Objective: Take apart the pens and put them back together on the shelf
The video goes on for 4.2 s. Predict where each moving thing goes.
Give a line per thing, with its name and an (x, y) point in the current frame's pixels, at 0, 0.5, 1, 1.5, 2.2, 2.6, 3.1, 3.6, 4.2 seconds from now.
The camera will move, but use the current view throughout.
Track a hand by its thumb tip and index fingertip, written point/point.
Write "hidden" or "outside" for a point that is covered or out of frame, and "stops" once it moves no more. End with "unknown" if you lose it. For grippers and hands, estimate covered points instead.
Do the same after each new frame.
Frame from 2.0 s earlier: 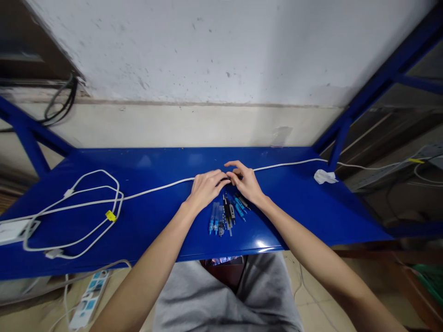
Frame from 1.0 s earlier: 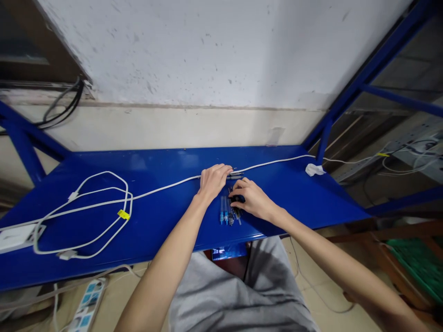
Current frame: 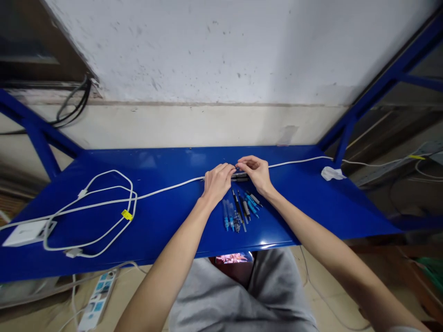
right hand: (237, 163)/(239, 161) (238, 166)/(240, 165) (237, 168)/(237, 171) (243, 164)/(242, 167) (240, 168)/(242, 171) (239, 168)/(238, 169) (238, 172)/(241, 174) (241, 165)/(240, 169) (239, 167)/(238, 171)

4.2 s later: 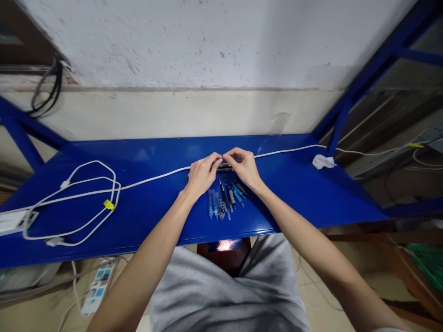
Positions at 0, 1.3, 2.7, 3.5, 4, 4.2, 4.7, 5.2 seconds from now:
black and clear pen: (221, 161) (225, 164) (225, 160) (227, 156) stops
right hand: (223, 155)/(224, 160) (233, 147)/(235, 152) (231, 146)/(228, 156) (229, 149)/(228, 153) stops

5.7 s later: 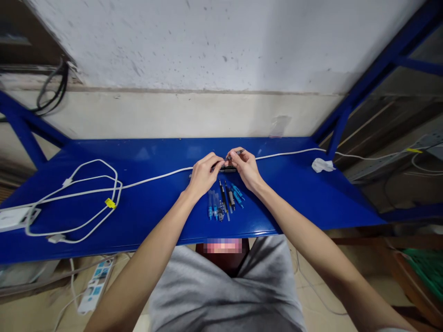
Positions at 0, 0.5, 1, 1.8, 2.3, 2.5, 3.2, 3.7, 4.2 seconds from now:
black and clear pen: (228, 160) (227, 158) (223, 162) (225, 152) (220, 157) stops
left hand: (224, 161)/(226, 164) (224, 161)/(224, 163) (224, 173)/(234, 152) (214, 154)/(214, 155) (212, 160)/(214, 157) (215, 161)/(217, 159) (221, 160)/(218, 160) stops
right hand: (232, 152)/(232, 156) (227, 155)/(229, 155) (220, 165)/(218, 169) (228, 153)/(228, 150) (228, 154)/(229, 160) (229, 152)/(231, 162) (229, 151)/(231, 161) (228, 155)/(228, 155) (227, 156)/(228, 157)

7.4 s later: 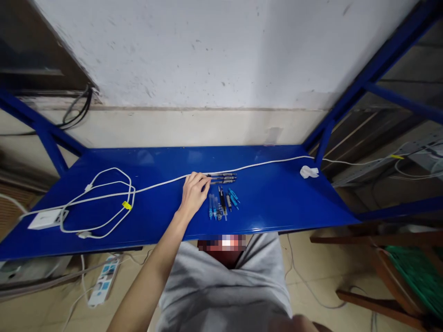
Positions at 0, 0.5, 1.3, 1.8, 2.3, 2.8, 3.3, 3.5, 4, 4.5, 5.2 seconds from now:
blue translucent pen barrel: (210, 207) (210, 207) (211, 209) (211, 169) (212, 166) (214, 168) (215, 168) (215, 169) (217, 170) (213, 168) (211, 169)
left hand: (210, 181)/(213, 181) (209, 180)/(212, 181) (211, 197)/(207, 200) (213, 170)/(212, 173) (213, 166)/(214, 163) (218, 169)/(220, 166) (219, 169)/(221, 167) (219, 169)/(221, 167) (218, 169)/(222, 169) (217, 168)/(219, 167) (215, 169)/(219, 167)

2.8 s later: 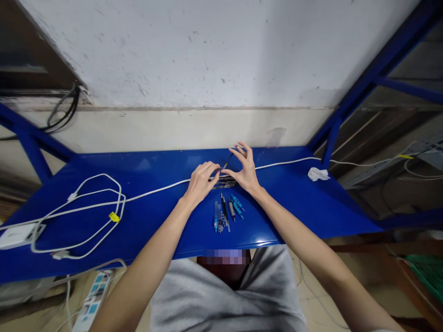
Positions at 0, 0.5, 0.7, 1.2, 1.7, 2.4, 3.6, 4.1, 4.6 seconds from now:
thin pen ink refill: (228, 160) (229, 161) (229, 162) (230, 162) (225, 165) hidden (218, 168) (221, 170) (221, 171)
right hand: (221, 172)/(227, 149) (222, 172)/(228, 148) (223, 171)/(230, 147) (224, 171)/(231, 148) (237, 161)/(230, 158) (225, 169)/(225, 171) (222, 174)/(224, 178) (224, 225)/(223, 217) (224, 225)/(224, 215)

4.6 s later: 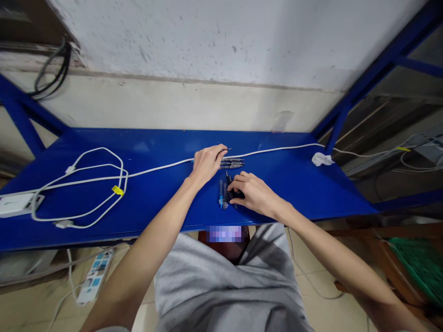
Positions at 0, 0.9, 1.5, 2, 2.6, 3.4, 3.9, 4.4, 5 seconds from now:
blue translucent pen barrel: (220, 153) (221, 153) (222, 157) (226, 155) (228, 158) (224, 157) stops
left hand: (226, 151)/(229, 151) (227, 152)/(229, 152) (229, 154)/(231, 155) (230, 153)/(231, 154) (235, 159)/(233, 161) (231, 155)/(232, 157) stops
right hand: (230, 202)/(229, 193) (230, 198)/(230, 195) (234, 144)/(235, 139) (237, 147)/(239, 144) (233, 152)/(239, 162) (240, 187)/(237, 156) (242, 197)/(235, 165) (242, 196)/(235, 177) (244, 203)/(238, 177)

